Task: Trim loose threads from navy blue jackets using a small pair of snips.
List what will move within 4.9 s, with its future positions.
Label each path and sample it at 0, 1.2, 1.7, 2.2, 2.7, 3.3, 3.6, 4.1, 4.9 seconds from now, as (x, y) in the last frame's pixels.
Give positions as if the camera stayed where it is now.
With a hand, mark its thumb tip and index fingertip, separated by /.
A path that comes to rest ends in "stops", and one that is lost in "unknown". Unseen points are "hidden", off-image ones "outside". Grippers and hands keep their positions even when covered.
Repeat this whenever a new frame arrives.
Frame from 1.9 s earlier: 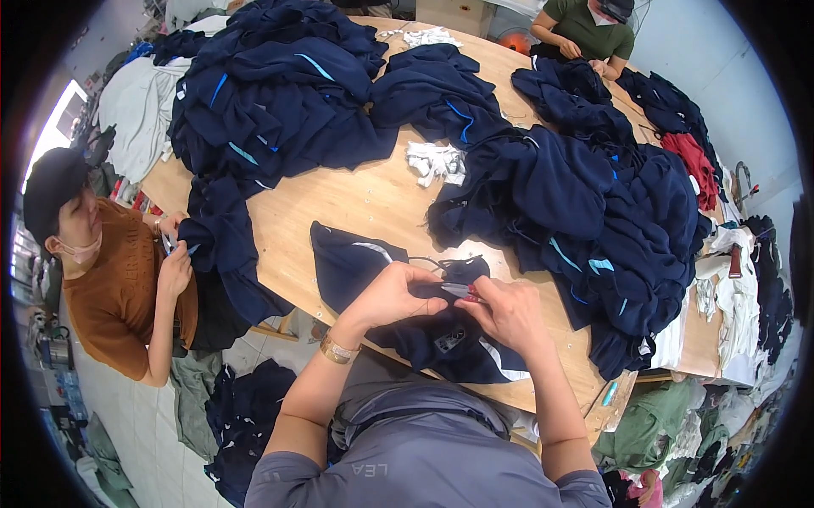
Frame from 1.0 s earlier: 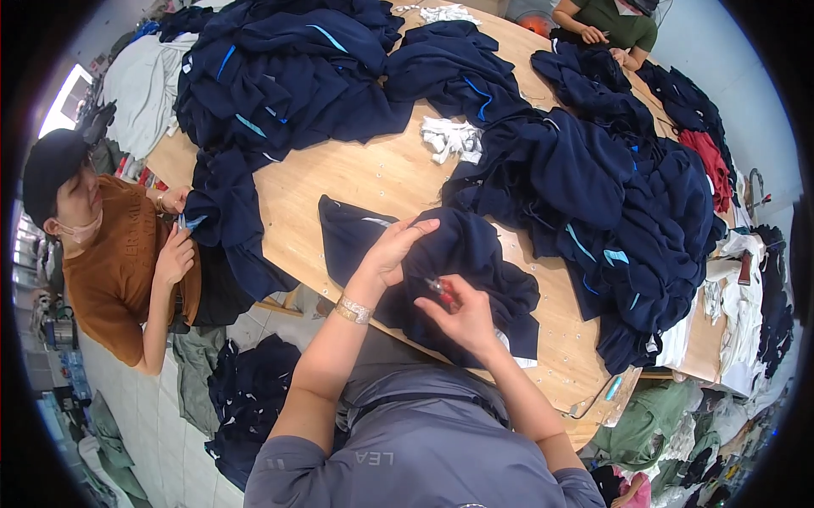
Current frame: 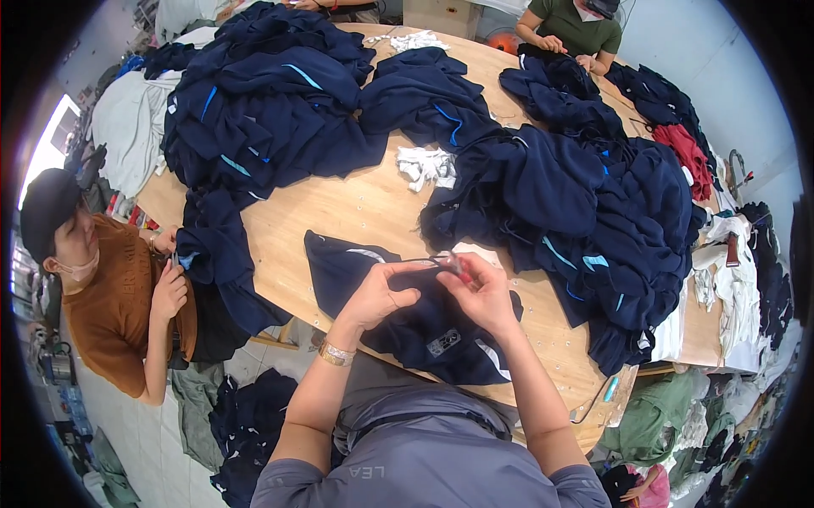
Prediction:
small red-handled snips: (453, 265) (456, 283) (451, 281) (460, 285) (494, 260) (470, 261) (462, 264) (454, 276) (438, 269)
left hand: (416, 296)/(431, 272) (432, 295)/(434, 279) (435, 300)/(437, 282) (437, 297)/(438, 278) (433, 296)/(434, 281) (436, 296)/(441, 277) (425, 282)/(428, 273) (413, 278)/(409, 275) (407, 300)/(405, 285)
right hand: (440, 275)/(445, 264) (452, 296)/(474, 289) (446, 299)/(471, 288) (438, 292)/(448, 287) (494, 268)/(481, 284) (463, 277)/(473, 285) (458, 278)/(466, 286) (446, 292)/(454, 291) (421, 281)/(419, 285)

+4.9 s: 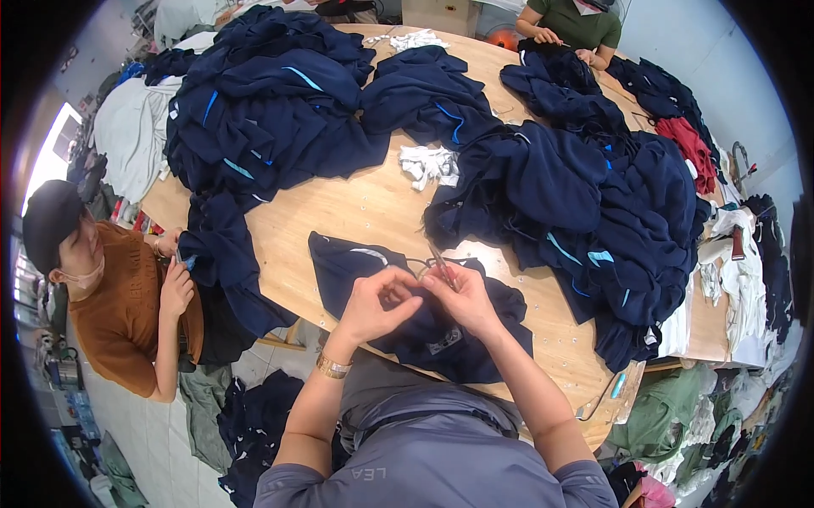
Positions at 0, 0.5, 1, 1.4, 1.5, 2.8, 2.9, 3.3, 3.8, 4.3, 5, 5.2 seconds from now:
navy jacket with white stripes: (418, 319) (417, 315) (414, 318) (421, 309) (420, 313) (456, 245) (502, 239) (422, 202) (432, 228) (457, 222) (461, 265) (439, 265)
small red-handled snips: (443, 268) (441, 285) (431, 298) (548, 291) (558, 316) (552, 314) stops
left hand: (412, 299)/(409, 284) (408, 286)/(404, 282) (407, 284)/(403, 280) (377, 261)/(399, 254) (368, 254)/(409, 252) (423, 301)/(405, 280) (432, 295)/(417, 263) (270, 193)/(274, 190) (337, 184)/(332, 163) (434, 233)/(408, 192) (449, 232)/(453, 234) (466, 253)/(468, 257)
right hand: (425, 280)/(424, 283) (440, 291)/(454, 297) (428, 312)/(451, 304) (541, 298)/(546, 297) (552, 317)/(562, 315) (551, 160)/(528, 150) (663, 176)/(599, 141) (624, 85)/(635, 75) (525, 115)/(525, 119) (534, 113)/(513, 119) (565, 223)/(543, 227) (561, 296)/(563, 292)

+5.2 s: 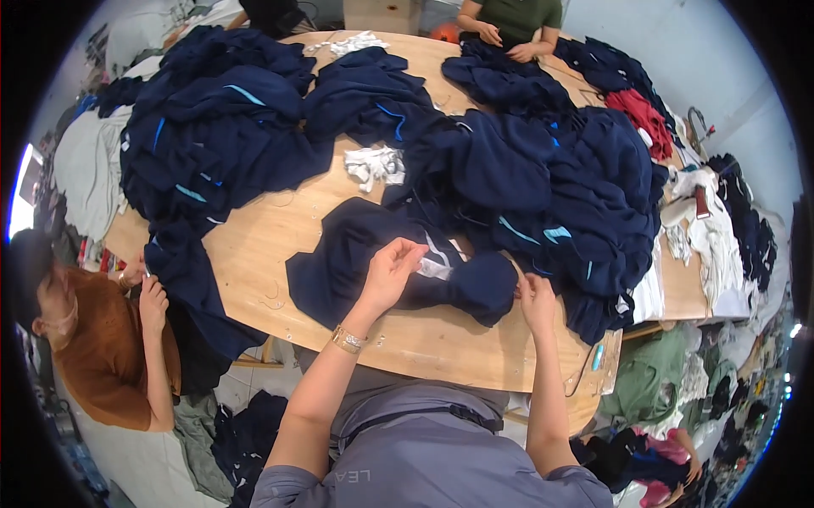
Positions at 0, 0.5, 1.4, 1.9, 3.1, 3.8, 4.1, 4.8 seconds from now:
navy jacket with white stripes: (394, 264) (412, 270) (397, 265) (402, 271) (394, 262) (419, 237) (281, 381) (320, 266)
small red-handled snips: (518, 293) (549, 302) (496, 259) hidden hidden hidden hidden hidden
left hand: (419, 248)/(422, 252) (434, 244)/(436, 251) (443, 237)/(442, 242) (467, 278)/(469, 261) (455, 297)/(451, 271) (399, 245)/(384, 221) (455, 386)/(419, 300) (327, 255)/(288, 228)
right hand: (525, 279)/(527, 275) (532, 314)/(538, 312) (481, 266)/(496, 273) (525, 297)/(532, 294) (502, 303)/(513, 296) (438, 174)/(452, 164) (331, 400)/(312, 395) (291, 170)/(299, 157)

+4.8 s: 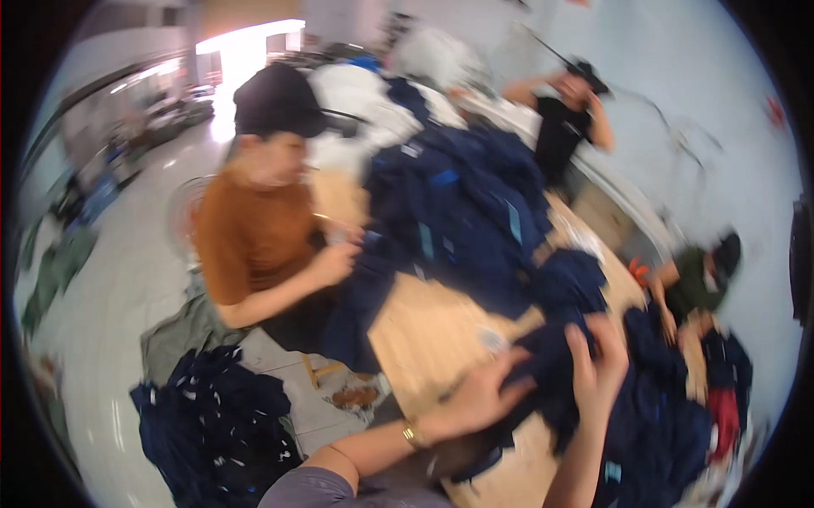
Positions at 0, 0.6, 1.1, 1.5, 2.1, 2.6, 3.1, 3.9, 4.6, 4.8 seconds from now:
navy jacket with white stripes: (528, 387) (506, 423) (508, 380) (522, 393) (529, 375) (491, 396) (481, 387) (459, 410) (464, 422) (459, 423)
white fabric strip: hidden hidden hidden hidden hidden hidden hidden (532, 360) (497, 450) (502, 438)
left hand: (528, 384)/(522, 351) (540, 388)/(539, 369) (537, 379)/(541, 367) (506, 399)/(498, 385) (477, 356)/(452, 337) (529, 435)/(534, 373) (438, 389)/(443, 390) (462, 431)/(471, 434) (489, 425)/(503, 429) (484, 462)/(487, 461)
right hand: (572, 333)/(579, 331) (561, 376)/(568, 359) (568, 378)/(578, 368) (597, 368)/(600, 365) (643, 377)/(649, 374) (531, 410)/(543, 402) (533, 351)/(534, 350) (523, 363)/(527, 363) (500, 466)/(508, 461) (500, 470)/(506, 464)

